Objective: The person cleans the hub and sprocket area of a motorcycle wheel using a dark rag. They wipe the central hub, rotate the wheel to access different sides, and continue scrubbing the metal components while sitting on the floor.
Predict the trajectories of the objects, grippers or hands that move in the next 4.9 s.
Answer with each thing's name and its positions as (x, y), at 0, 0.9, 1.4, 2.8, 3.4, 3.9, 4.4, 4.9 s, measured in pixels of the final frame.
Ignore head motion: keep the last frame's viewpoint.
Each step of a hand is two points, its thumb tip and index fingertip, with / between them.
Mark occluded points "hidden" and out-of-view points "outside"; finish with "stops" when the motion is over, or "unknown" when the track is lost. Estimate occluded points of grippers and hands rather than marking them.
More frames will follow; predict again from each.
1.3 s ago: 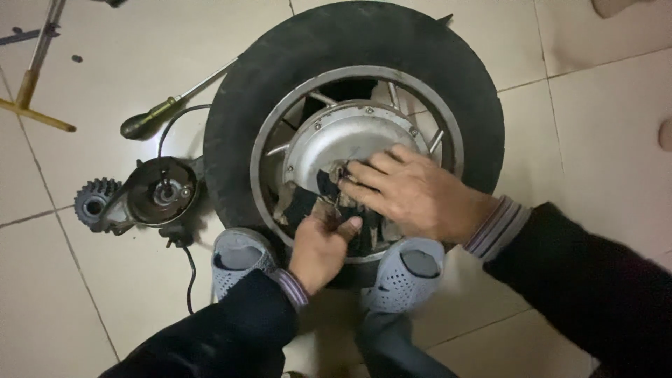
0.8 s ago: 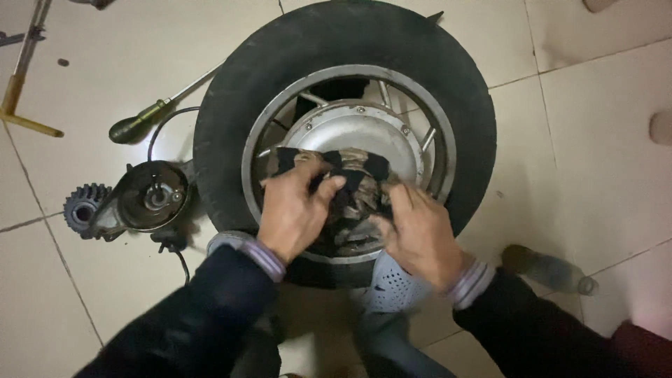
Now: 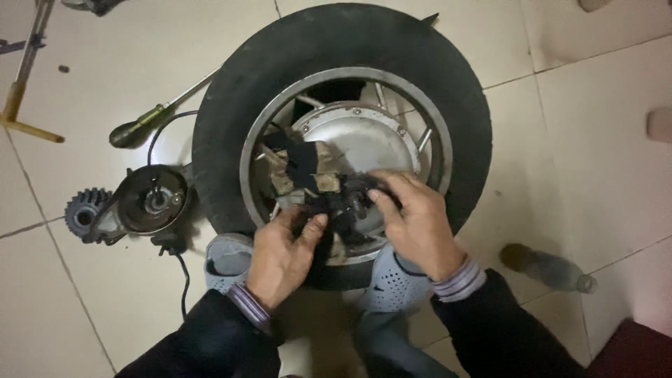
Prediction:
dark camouflage rag: (323, 191) (310, 195) (304, 208) (328, 198) (336, 180) (338, 184) (334, 184) (341, 172)
left hand: (326, 210)/(318, 212) (340, 242)/(341, 249) (329, 231)/(320, 203) (340, 202)/(330, 200) (342, 193)/(332, 197) (342, 198)/(328, 192) (341, 194)/(334, 187) (342, 183)/(341, 177)
right hand: (372, 190)/(365, 177) (367, 261)/(367, 265) (321, 278)/(335, 272) (372, 185)/(368, 176) (383, 195)/(378, 183) (385, 184)/(369, 159) (383, 193)/(381, 192) (386, 210)/(386, 201)

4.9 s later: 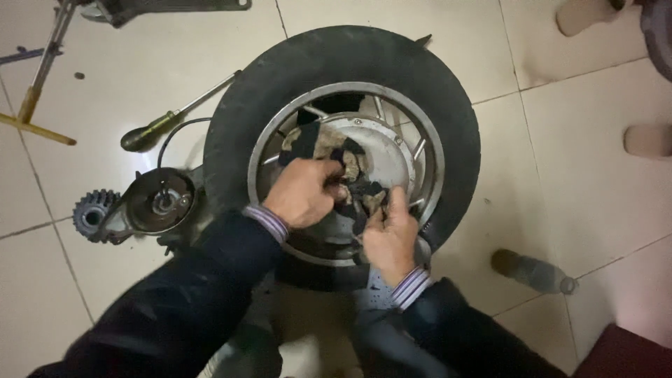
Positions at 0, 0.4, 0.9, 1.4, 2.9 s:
dark camouflage rag: (340, 176) (335, 172) (326, 196) (335, 181) (351, 164)
left hand: (341, 187)/(339, 181) (333, 190)/(322, 185) (343, 210)/(328, 203) (339, 202)/(330, 198) (348, 186)/(344, 170)
right hand: (382, 213)/(382, 205) (368, 207)/(368, 185) (361, 191)/(357, 180) (376, 193)/(377, 195) (377, 210)/(381, 198)

